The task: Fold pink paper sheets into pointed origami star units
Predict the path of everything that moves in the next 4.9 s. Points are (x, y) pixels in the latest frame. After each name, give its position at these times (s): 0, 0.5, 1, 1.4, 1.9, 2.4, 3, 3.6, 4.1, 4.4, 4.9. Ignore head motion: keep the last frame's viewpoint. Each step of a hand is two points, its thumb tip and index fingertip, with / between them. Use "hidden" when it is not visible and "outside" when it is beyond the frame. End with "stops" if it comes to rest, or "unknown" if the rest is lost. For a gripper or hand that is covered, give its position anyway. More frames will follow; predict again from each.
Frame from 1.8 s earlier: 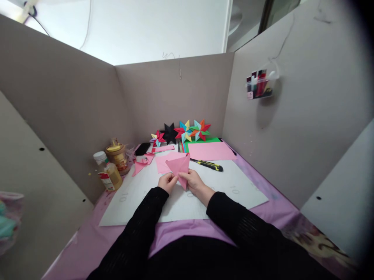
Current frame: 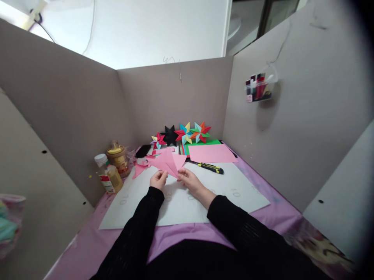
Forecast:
folded pink origami paper: (167, 163) (174, 173) (177, 182) (177, 179) (176, 178) (176, 173) (177, 168) (178, 166) (173, 171) stops
left hand: (167, 172)/(165, 177) (156, 167)/(160, 165) (172, 179)/(169, 174) (172, 179)/(169, 177) (170, 180)/(172, 176) (173, 184)/(173, 176) (170, 177)/(169, 177) (170, 175)/(166, 178) (174, 176)/(172, 175) (172, 176)/(171, 175) (175, 177)/(173, 178)
right hand: (178, 176)/(179, 175) (187, 169)/(186, 167) (184, 171)/(185, 164) (182, 175)/(185, 166) (186, 178)/(179, 177) (182, 176)/(180, 174) (181, 172)/(181, 173) (184, 168)/(187, 171) (177, 176)/(180, 169) (179, 173)/(179, 173) (182, 170)/(183, 177)

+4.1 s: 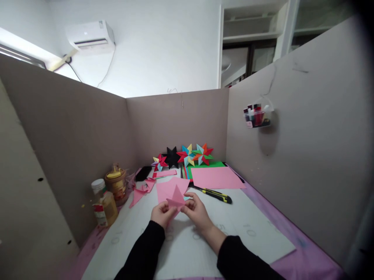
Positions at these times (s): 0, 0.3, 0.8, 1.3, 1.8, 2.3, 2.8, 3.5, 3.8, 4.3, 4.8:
folded pink origami paper: (176, 201) (176, 199) (177, 200) (177, 203) (180, 200) (187, 198) stops
left hand: (178, 207)/(175, 205) (176, 207)/(174, 205) (178, 208)/(177, 209) (177, 208)/(175, 208) (179, 210)/(179, 210) (176, 209)/(173, 204) (175, 208)/(173, 208) (183, 215)/(178, 205) (181, 211)/(180, 214) stops
right hand: (182, 207)/(185, 198) (183, 204)/(183, 203) (187, 200)/(188, 208) (181, 207)/(183, 207) (183, 204)/(185, 207) (186, 201)/(187, 202) (185, 205)/(186, 203) (187, 200)/(189, 205) (185, 203)/(188, 209) (182, 206)/(185, 211) (186, 201)/(190, 209)

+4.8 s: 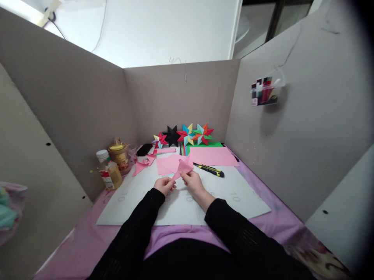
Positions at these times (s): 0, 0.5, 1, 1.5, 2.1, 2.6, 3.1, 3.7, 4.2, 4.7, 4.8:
folded pink origami paper: (183, 168) (178, 169) (178, 171) (177, 170) (182, 167) (178, 170) (173, 175) (179, 187) (180, 187) (176, 183) (173, 180)
left hand: (176, 181)/(175, 184) (176, 181)/(174, 185) (178, 183)/(174, 187) (177, 182)/(174, 187) (177, 183)/(175, 181) (178, 184)/(174, 188) (175, 179)/(174, 180) (176, 179)/(173, 185) (176, 180)/(173, 185) (173, 177)/(168, 184) (171, 176)/(166, 183)
right hand: (181, 172)/(184, 179) (174, 180)/(177, 181) (184, 170)/(188, 176) (179, 177)/(182, 179) (180, 176)/(184, 179) (185, 170)/(188, 174) (176, 180)/(179, 184) (178, 179)/(180, 182) (178, 179)/(183, 181) (177, 178)/(182, 184) (175, 181)/(181, 186)

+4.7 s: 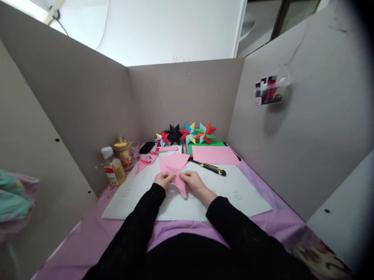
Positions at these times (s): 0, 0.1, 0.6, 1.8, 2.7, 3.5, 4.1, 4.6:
folded pink origami paper: (178, 180) (175, 178) (166, 169) (177, 174) (181, 170) (182, 178) (178, 173) (175, 169)
left hand: (175, 174)/(170, 181) (173, 173)/(169, 180) (161, 166)/(160, 173) (168, 173)/(170, 170) (168, 172)/(167, 167) (170, 172)/(165, 180) (162, 169)/(163, 176) (171, 172)/(169, 174)
right hand: (179, 175)/(184, 181) (177, 178)/(183, 183) (178, 179)/(182, 183) (183, 178)/(182, 166) (187, 171)/(186, 170) (188, 169)/(188, 166) (183, 175)/(183, 168) (182, 174)/(182, 170)

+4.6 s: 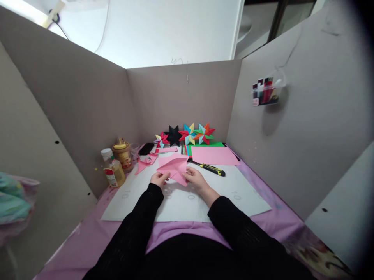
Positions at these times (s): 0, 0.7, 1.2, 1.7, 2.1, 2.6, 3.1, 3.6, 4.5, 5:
folded pink origami paper: (175, 170) (174, 169) (173, 169) (176, 175) (178, 177) (178, 179) (176, 181) (179, 183) (177, 184) (176, 179)
left hand: (170, 173)/(168, 175) (168, 171)/(166, 173) (168, 171)/(166, 174) (174, 174)/(171, 176) (176, 176)/(173, 180) (178, 177)/(174, 182) (176, 176)/(174, 179) (174, 177)/(169, 166) (171, 174)/(176, 175) (176, 182)/(177, 174)
right hand: (182, 175)/(181, 171) (180, 179)/(179, 174) (180, 177)/(180, 177) (179, 183)/(179, 182) (180, 179)/(180, 180) (179, 180)/(180, 181) (181, 177)/(183, 178) (181, 176)/(182, 178) (180, 178)/(181, 181) (177, 176)/(176, 178)

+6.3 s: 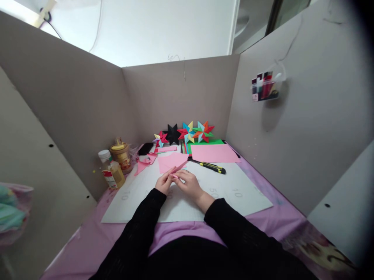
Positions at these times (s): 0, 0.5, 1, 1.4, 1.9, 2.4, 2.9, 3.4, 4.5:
folded pink origami paper: (178, 168) (178, 168) (178, 168) (179, 168) (179, 169) (178, 171) (178, 172) (179, 177) (180, 176)
left hand: (173, 174)/(175, 167) (175, 176)/(176, 168) (174, 176)/(177, 169) (178, 178)/(181, 171) (174, 174)/(177, 169) (172, 173)/(173, 169) (173, 175)/(174, 174) (174, 176)/(175, 179) (175, 179)/(177, 181)
right hand: (175, 179)/(171, 176) (176, 176)/(173, 175) (176, 176)/(173, 176) (177, 176)/(175, 178) (179, 173)/(178, 173) (181, 169)/(181, 169) (181, 170)/(181, 173) (179, 173)/(180, 167) (179, 176)/(179, 167)

